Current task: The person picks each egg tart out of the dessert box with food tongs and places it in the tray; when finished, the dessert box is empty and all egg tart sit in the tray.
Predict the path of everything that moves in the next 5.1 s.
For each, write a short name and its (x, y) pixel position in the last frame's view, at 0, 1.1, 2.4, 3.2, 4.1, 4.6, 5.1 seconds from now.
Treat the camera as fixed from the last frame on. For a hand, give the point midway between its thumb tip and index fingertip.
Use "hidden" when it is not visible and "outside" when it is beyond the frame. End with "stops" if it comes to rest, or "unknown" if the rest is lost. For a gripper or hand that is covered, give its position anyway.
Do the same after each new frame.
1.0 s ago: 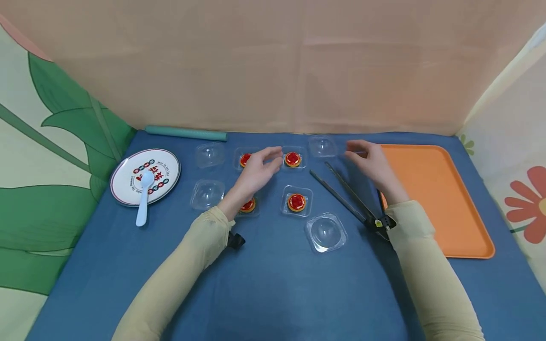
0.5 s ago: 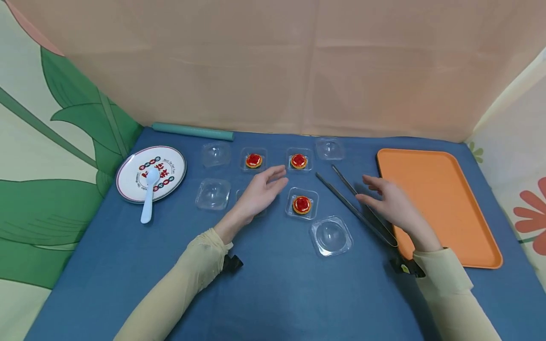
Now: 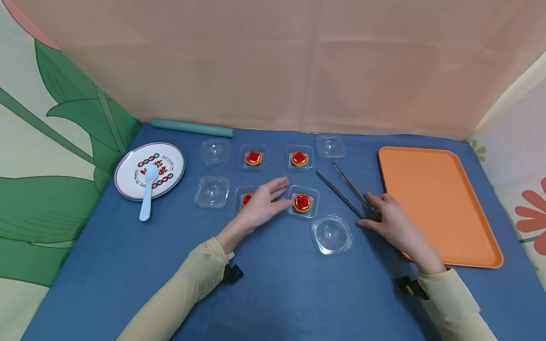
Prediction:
metal food tongs: (352, 197) (357, 202) (340, 216) (338, 215) (338, 213) (340, 213) (347, 212)
left hand: (287, 190) (287, 198) (289, 200) stops
right hand: (359, 209) (368, 214) (349, 225) (344, 223) (345, 221) (347, 222) (355, 221)

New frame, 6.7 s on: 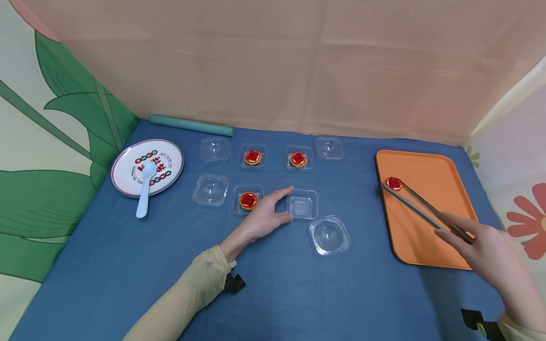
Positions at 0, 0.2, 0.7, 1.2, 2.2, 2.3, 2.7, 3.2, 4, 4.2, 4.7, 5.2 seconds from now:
metal food tongs: (427, 212) (434, 217) (438, 220) (439, 222) (441, 217) (438, 216) (411, 207) (354, 203) (295, 213) (292, 211) (287, 210) (284, 208)
red-topped egg tart: (393, 184) (400, 189) (405, 193) stops
right hand: (434, 223) (441, 228) (445, 232) (447, 234) (450, 231) (446, 227) (418, 224) (362, 215) (307, 222) (304, 220) (301, 218) (295, 215)

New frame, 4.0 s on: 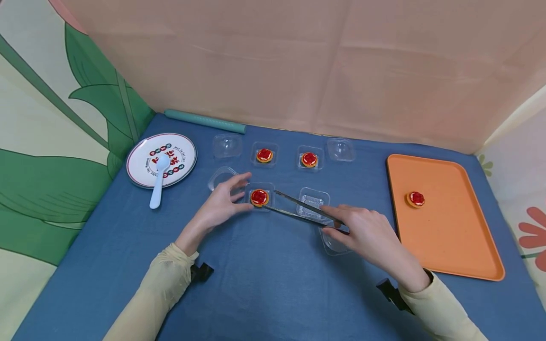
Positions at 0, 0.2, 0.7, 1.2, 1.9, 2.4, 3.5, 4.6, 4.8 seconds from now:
metal food tongs: (305, 211) (303, 209) (298, 208) (295, 206) (293, 205) (292, 205) (292, 204) stops
right hand: (317, 221) (315, 219) (312, 217) (306, 214) (302, 212) stops

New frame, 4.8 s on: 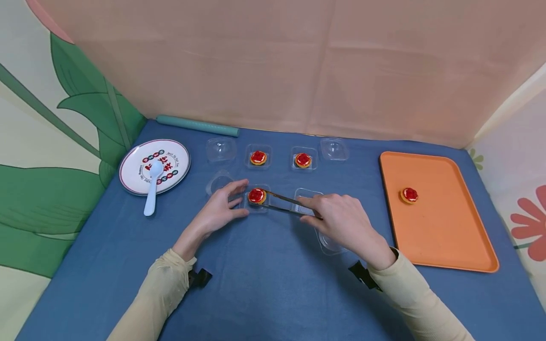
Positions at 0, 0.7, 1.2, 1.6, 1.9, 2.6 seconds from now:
metal food tongs: (291, 206) (292, 205) (299, 202) (313, 196) (329, 191) (362, 190)
red-topped egg tart: (257, 196) (258, 196) (263, 191) (276, 180) (292, 173) (324, 167)
right hand: (296, 212) (298, 213) (304, 210) (319, 204) (334, 201) (366, 201)

